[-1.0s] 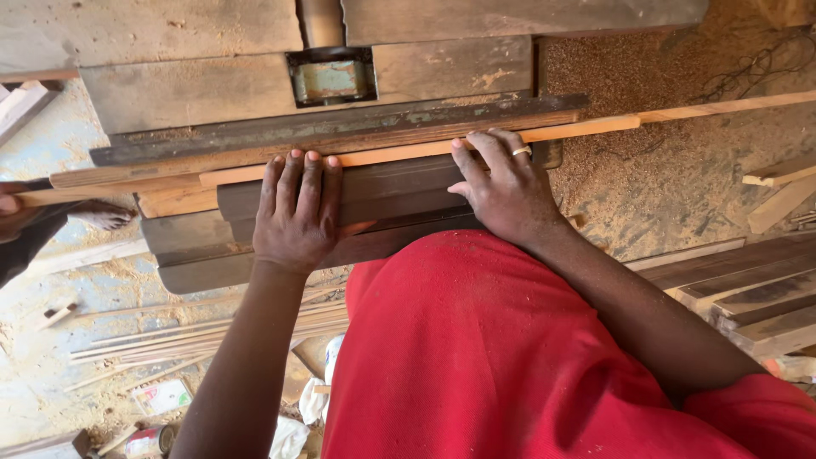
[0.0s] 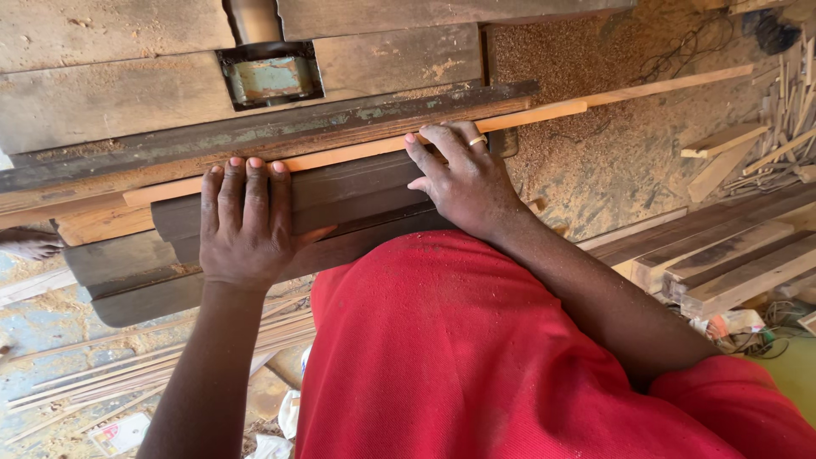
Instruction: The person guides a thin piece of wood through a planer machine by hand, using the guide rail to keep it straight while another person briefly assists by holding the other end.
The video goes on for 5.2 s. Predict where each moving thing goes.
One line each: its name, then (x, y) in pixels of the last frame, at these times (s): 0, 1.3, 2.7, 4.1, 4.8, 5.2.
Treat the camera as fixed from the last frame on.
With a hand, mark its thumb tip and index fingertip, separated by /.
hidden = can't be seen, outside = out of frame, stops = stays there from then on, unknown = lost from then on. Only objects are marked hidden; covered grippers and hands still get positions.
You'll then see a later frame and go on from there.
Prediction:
short orange wooden strip: (360, 150) (354, 154) (349, 156) (366, 155) (364, 151) (387, 149)
left hand: (337, 221)/(276, 164) (336, 225)/(280, 166) (336, 226)/(281, 169) (339, 227)/(279, 171) (337, 222)/(274, 168) (307, 214)/(282, 172)

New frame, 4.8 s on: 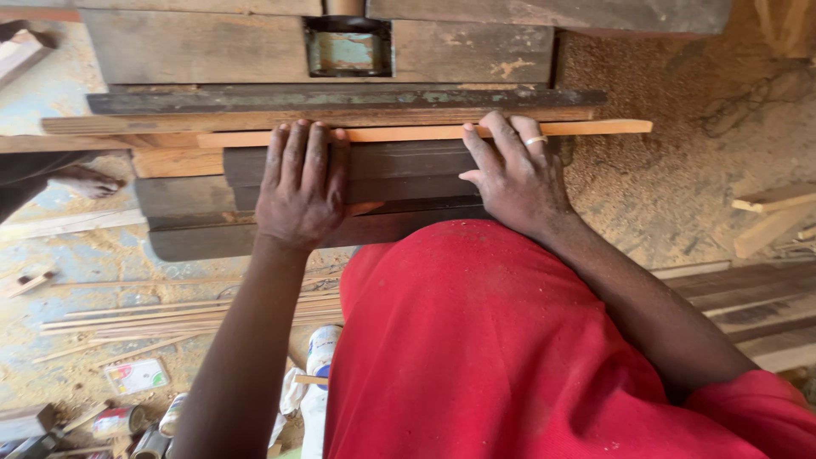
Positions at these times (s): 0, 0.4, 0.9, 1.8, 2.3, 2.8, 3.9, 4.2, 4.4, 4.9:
short orange wooden strip: (425, 133) (446, 135) (444, 137) (445, 135) (447, 134) (453, 131) (479, 138) (468, 131) (446, 131) (346, 116)
left hand: (384, 195)/(338, 130) (356, 182)/(343, 136) (356, 176)/(344, 134) (358, 176)/(345, 133) (358, 175)/(347, 132) (382, 192)/(350, 139) (387, 199)/(369, 167) (408, 211)/(363, 164) (404, 216)/(357, 205) (427, 243)/(409, 242)
right hand: (465, 180)/(468, 131) (470, 181)/(468, 135) (473, 179)/(471, 135) (473, 179)/(470, 135) (473, 178)/(471, 134) (476, 174)/(474, 130) (485, 178)/(484, 131) (492, 163)/(485, 122) (503, 152)/(495, 116) (513, 113)/(505, 90)

